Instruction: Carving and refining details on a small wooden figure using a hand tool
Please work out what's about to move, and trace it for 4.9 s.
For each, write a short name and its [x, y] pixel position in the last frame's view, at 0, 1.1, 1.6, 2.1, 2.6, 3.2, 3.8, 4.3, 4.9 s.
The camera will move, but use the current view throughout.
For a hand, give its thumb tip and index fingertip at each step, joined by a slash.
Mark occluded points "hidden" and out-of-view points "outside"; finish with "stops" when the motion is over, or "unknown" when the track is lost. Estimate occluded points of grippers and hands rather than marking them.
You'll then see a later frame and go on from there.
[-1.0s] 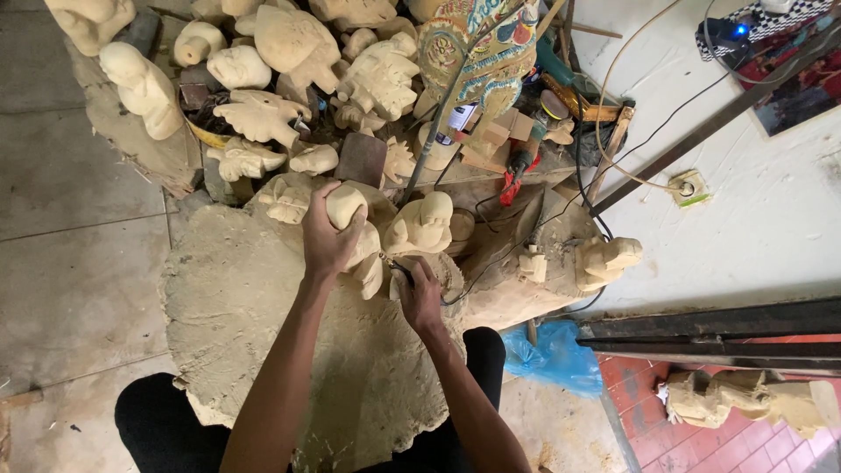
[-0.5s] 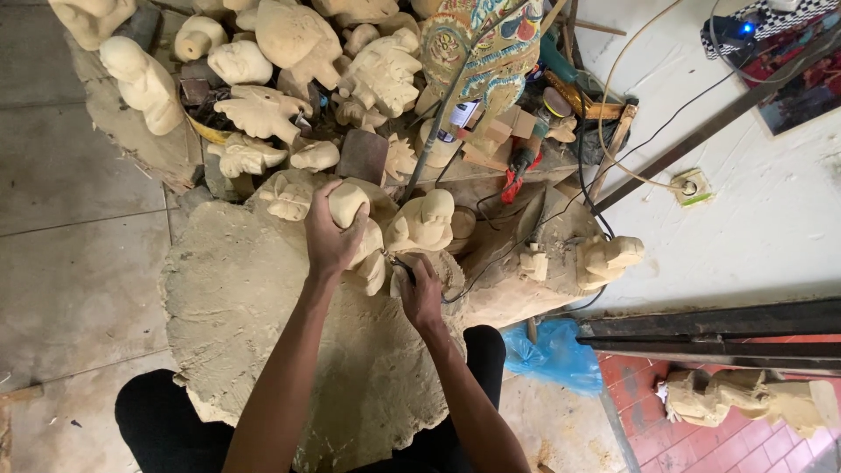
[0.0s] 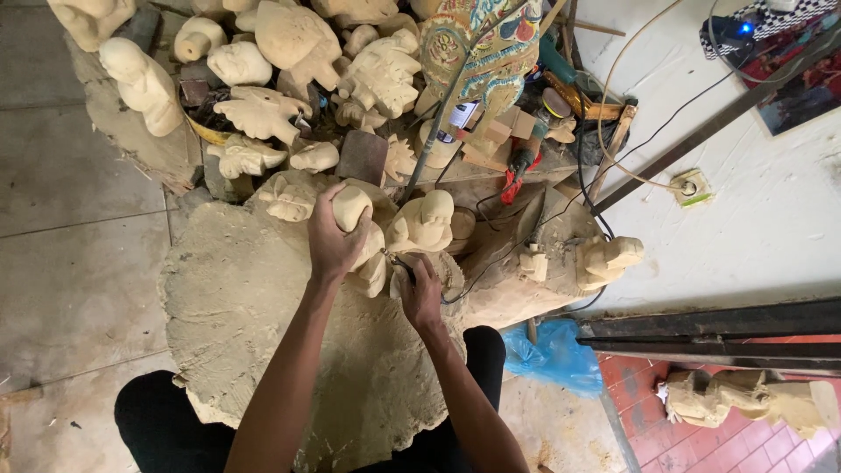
left hand: [367, 212]/[342, 186] [368, 211]/[342, 186] [367, 210]/[340, 184] [366, 208]/[341, 184] [368, 208]/[341, 184] [365, 205]/[339, 181] [365, 203]/[340, 179] [358, 197]/[335, 173] [358, 193]/[334, 172]

